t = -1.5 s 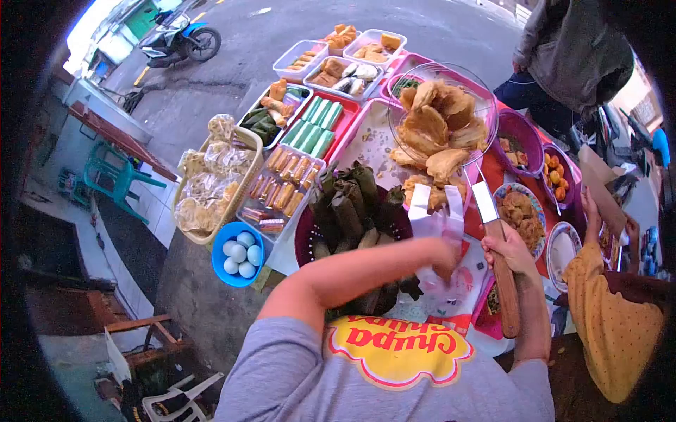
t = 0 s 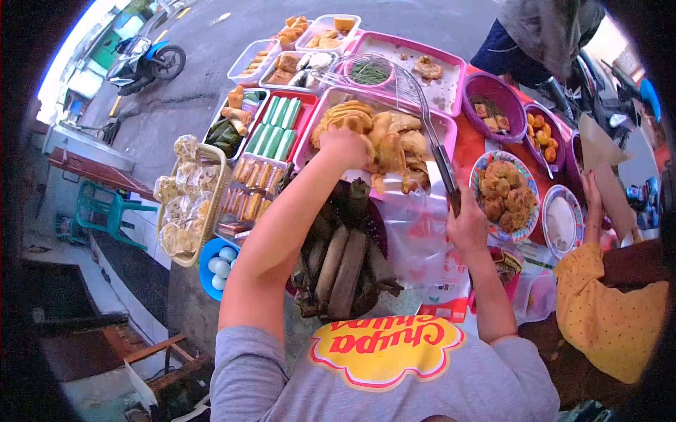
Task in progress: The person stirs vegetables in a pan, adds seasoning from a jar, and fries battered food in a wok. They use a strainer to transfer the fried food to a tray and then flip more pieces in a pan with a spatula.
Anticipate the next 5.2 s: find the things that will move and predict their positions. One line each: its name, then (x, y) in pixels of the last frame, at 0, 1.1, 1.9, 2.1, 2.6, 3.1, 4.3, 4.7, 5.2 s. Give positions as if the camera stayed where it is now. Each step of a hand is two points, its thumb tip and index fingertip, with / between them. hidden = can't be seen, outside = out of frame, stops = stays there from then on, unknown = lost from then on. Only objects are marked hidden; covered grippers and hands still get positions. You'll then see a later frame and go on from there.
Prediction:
wire skimmer with wooden handle: (391, 90) (512, 128) (508, 403) outside outside hidden hidden hidden hidden
batch of golden fried fritters: (364, 132) (388, 144) (388, 144) (388, 144) hidden hidden hidden hidden hidden
translucent plastic bag: (418, 232) (443, 278) (444, 239) (444, 239) hidden hidden hidden hidden hidden
left hand: (369, 160)/(358, 142) (452, 243)/(449, 236) (416, 280)/(415, 270) (430, 357)/(424, 351) outside outside unknown
right hand: (456, 207)/(461, 186) (488, 292)/(503, 281) outside outside outside outside unknown

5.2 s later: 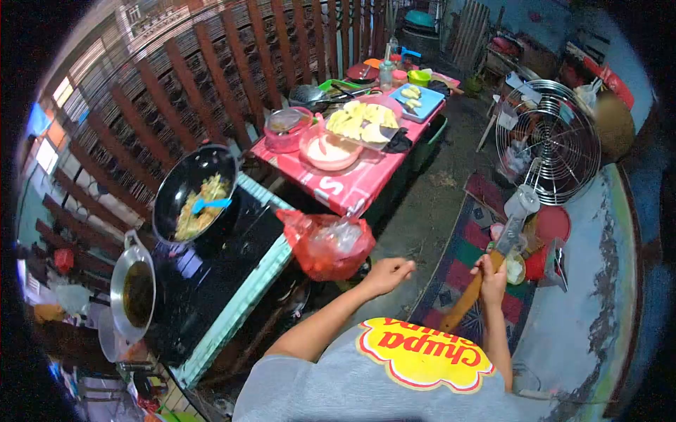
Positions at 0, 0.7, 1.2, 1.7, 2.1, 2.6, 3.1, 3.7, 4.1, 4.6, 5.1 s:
wire skimmer with wooden handle: (539, 164) (403, 31) (329, 42) (326, 39) (359, 16) (450, 13) (469, 22) (486, 22) (500, 30) (505, 34) (504, 34)
black tongs: hidden (379, 63) (350, 84) (342, 82) (443, 49) (514, 67) (535, 60) (533, 67) (530, 68) (531, 65) (535, 72)
left hand: (408, 270)/(409, 278) (436, 98)/(434, 102) (383, 81)/(381, 86) (384, 74)/(380, 80) (398, 62)/(394, 67) (461, 48)/(458, 50) (473, 46)/(470, 47) (482, 38)/(480, 39) (493, 41)/(491, 43) stops
right hand: (485, 256)/(489, 252) (418, 77)/(414, 81) (359, 89)/(360, 92) (352, 84)/(351, 86) (447, 60)/(442, 60) (517, 72)/(510, 76) (539, 69)/(544, 68) (538, 77)/(538, 73) (531, 76)/(535, 74) (533, 70)/(537, 71) (537, 74)/(542, 75)

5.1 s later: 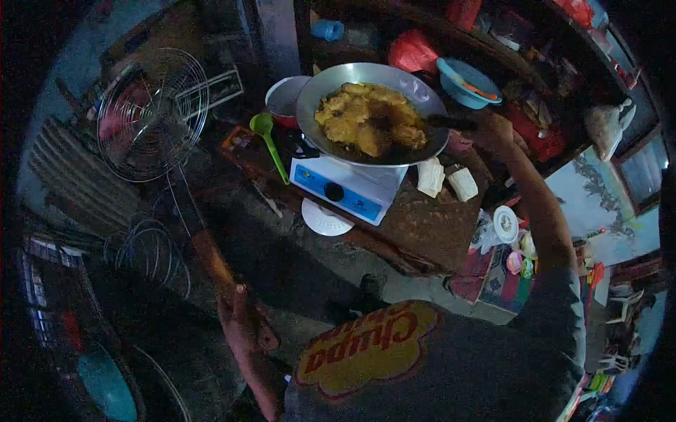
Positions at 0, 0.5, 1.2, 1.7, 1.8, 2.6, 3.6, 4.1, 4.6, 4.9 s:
wire skimmer with wooden handle: (161, 135) (184, 94) (210, 75) (216, 78) (213, 78) (204, 81) (211, 78) (215, 84) stops
black tongs: (444, 123) (432, 102) (413, 114) (414, 115) (416, 114) (428, 107) (428, 92) (392, 108) (399, 98) (409, 79)
left hand: (238, 287)/(229, 279) (254, 254)/(242, 256) (274, 232)/(270, 237) (281, 233)/(276, 233) (278, 231)/(274, 233) (270, 232)/(262, 235) (280, 227)/(274, 230) stops
right hand: (467, 132)/(473, 113) (451, 108)/(446, 96) (443, 127)/(430, 103) (442, 128)/(434, 110) (448, 129)/(441, 111) (453, 125)/(454, 109) (455, 101)/(450, 95) (414, 122)/(401, 98) (429, 105)/(419, 89) (434, 85)/(430, 75)

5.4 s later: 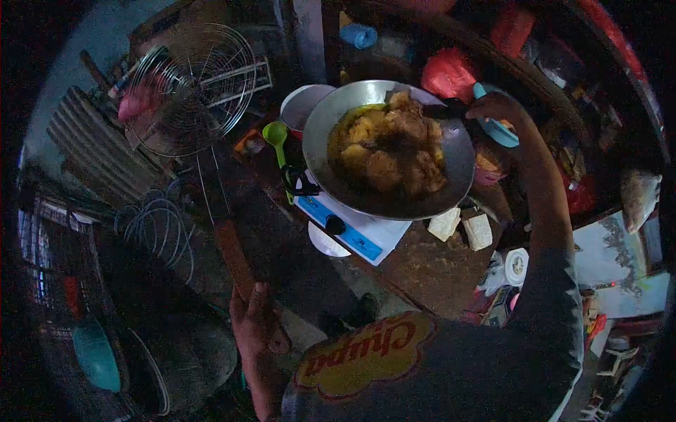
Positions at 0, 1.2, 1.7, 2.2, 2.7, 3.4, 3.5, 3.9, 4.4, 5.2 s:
wire skimmer with wooden handle: (196, 113) (180, 108) (169, 93) (156, 93) (176, 74) (183, 73) (183, 73) (191, 54) (211, 42) (205, 45)
black tongs: (441, 110) (408, 185) (391, 152) (374, 175) (405, 134) (343, 106) (356, 106) (401, 142) (407, 136) (400, 145)
battered fritter pieces: (389, 143) (380, 150) (385, 150) (365, 146) (383, 144) (369, 147) (370, 146) stops
left hand: (258, 285)/(255, 280) (233, 280)/(231, 272) (186, 251)/(190, 243) (167, 239)/(174, 231) (186, 217)/(191, 211) (199, 221)/(199, 215) (196, 217)/(197, 213) (186, 190)/(192, 186) (189, 180)/(197, 175) (189, 175)/(195, 171)
right hand: (473, 118)/(476, 108) (433, 199)/(434, 169) (423, 154)/(426, 152) (407, 196)/(408, 168) (435, 154)/(431, 126) (381, 114)/(359, 93) (391, 120)/(381, 93) (420, 158)/(430, 134) (423, 154)/(435, 139) (411, 160)/(431, 154)

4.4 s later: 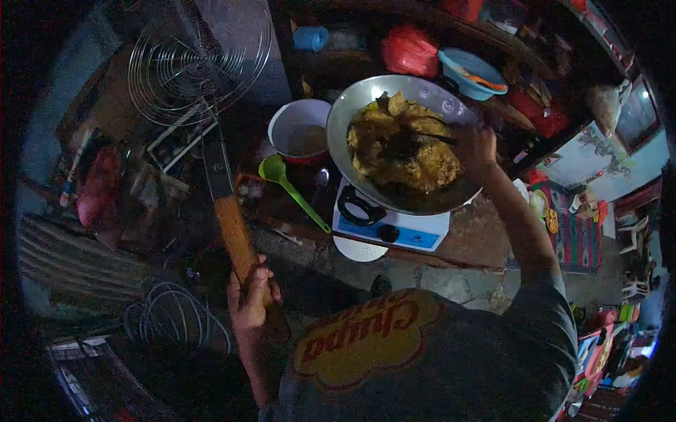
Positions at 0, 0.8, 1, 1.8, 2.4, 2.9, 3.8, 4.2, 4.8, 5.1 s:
wire skimmer with wooden handle: (203, 82) (192, 90) (204, 84) (220, 81) (233, 82) (244, 78) (288, 76) (288, 107) (304, 107) (300, 108)
black tongs: (433, 130) (430, 140) (429, 113) (444, 130) (432, 115) (446, 116) (443, 169) (462, 148) (411, 140) (399, 134)
left hand: (260, 269)/(257, 257) (255, 262)/(251, 252) (263, 262)/(260, 252) (275, 273)/(269, 258) (289, 268)/(281, 257) (297, 262)/(291, 252) (332, 255)/(324, 248) (313, 232)/(313, 231) (312, 215)/(315, 217) (308, 214)/(310, 214)
right hand: (455, 142)/(458, 125) (451, 151)/(457, 139) (447, 128)/(457, 116) (463, 137)/(466, 129) (454, 122)/(454, 110) (464, 128)/(469, 113) (470, 177)/(469, 152) (484, 173)/(489, 152) (429, 164)/(439, 147) (412, 153)/(423, 137)

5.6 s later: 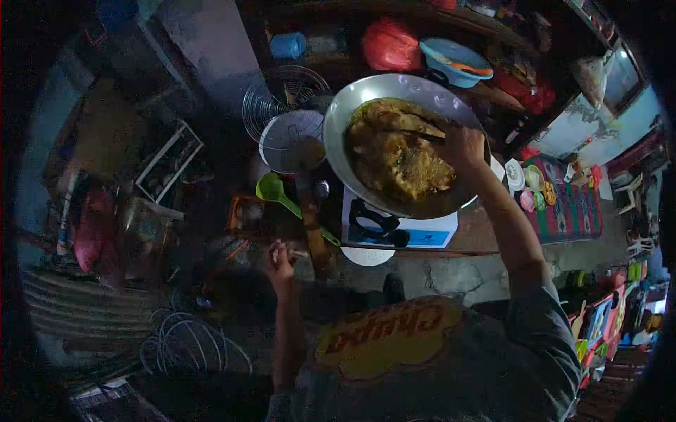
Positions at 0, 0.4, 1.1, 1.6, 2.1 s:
black tongs: (423, 129) (430, 122) (433, 120) (449, 108) (453, 103)
left hand: (282, 246)/(284, 240) (284, 249)/(281, 243) (277, 251)/(276, 246) (267, 256)/(267, 250) (273, 258)/(269, 252)
right hand: (437, 144)/(442, 123) (446, 137)/(451, 117) (448, 138)/(454, 125) (476, 135)/(479, 122) (479, 117)/(482, 101)

